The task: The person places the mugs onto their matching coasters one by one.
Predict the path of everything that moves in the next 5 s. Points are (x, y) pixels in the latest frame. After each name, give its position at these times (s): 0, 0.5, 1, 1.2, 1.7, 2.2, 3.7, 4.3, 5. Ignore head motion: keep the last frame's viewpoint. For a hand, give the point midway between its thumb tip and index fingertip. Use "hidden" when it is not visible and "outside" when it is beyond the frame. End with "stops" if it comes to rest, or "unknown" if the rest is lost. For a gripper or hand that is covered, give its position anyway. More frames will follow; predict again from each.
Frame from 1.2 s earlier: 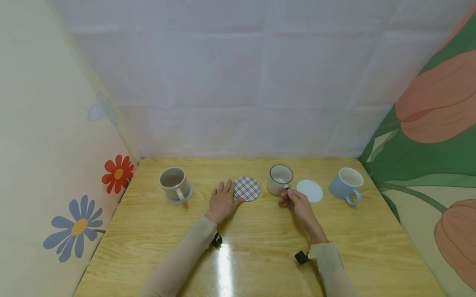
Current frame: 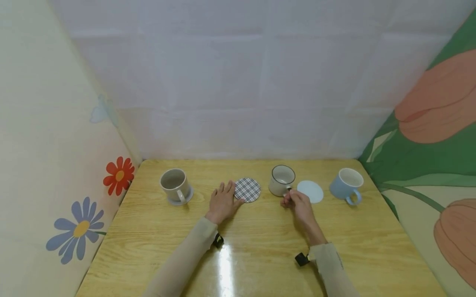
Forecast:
white mug with black rim: (282, 181) (280, 179) (279, 178) (278, 178) (276, 177) (275, 176) (270, 174) (268, 174) (264, 173)
right hand: (293, 197) (292, 196) (290, 195) (289, 195) (287, 193) (286, 193) (282, 190) (280, 190) (277, 189)

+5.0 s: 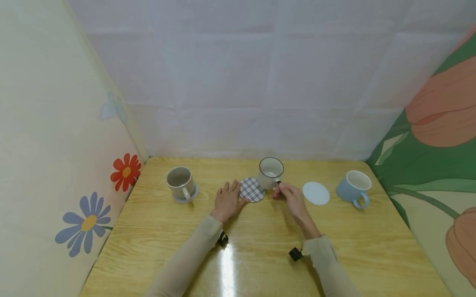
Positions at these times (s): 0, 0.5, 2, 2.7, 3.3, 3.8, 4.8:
white mug with black rim: (270, 173) (268, 174) (264, 174) (262, 174) (261, 174) (258, 175) (256, 176)
right hand: (282, 190) (281, 190) (277, 191) (275, 191) (274, 191) stops

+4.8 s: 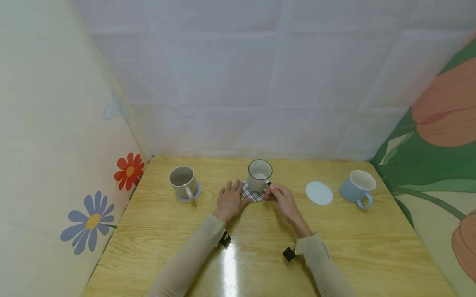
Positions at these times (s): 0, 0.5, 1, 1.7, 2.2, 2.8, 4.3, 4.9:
right hand: (273, 191) (272, 193) (269, 193) (264, 194) stops

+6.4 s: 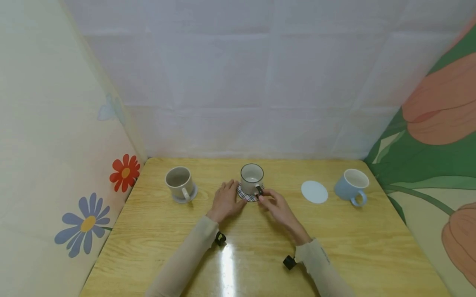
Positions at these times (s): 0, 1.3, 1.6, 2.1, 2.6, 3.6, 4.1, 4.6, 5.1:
left hand: (245, 191) (249, 178) (253, 178) (264, 179) (276, 178) (291, 178) (298, 179) (303, 184) (305, 187)
right hand: (264, 195) (284, 194) (290, 195) (301, 194) (313, 192) (334, 189) (341, 185) (348, 185) (358, 185)

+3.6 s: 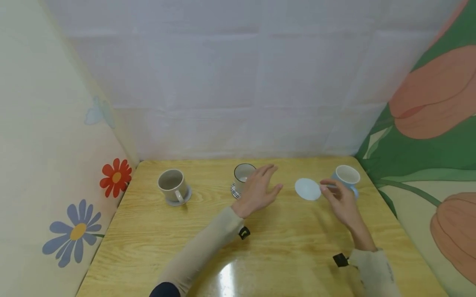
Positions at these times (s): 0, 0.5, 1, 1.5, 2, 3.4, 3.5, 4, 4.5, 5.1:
left hand: (284, 176) (291, 177) (297, 182) (298, 185) (300, 187) (301, 186) (301, 186) (304, 186) stops
right hand: (327, 185) (333, 182) (340, 182) (350, 181) (359, 181) (364, 192) (364, 193) (360, 194) (356, 194) (356, 193)

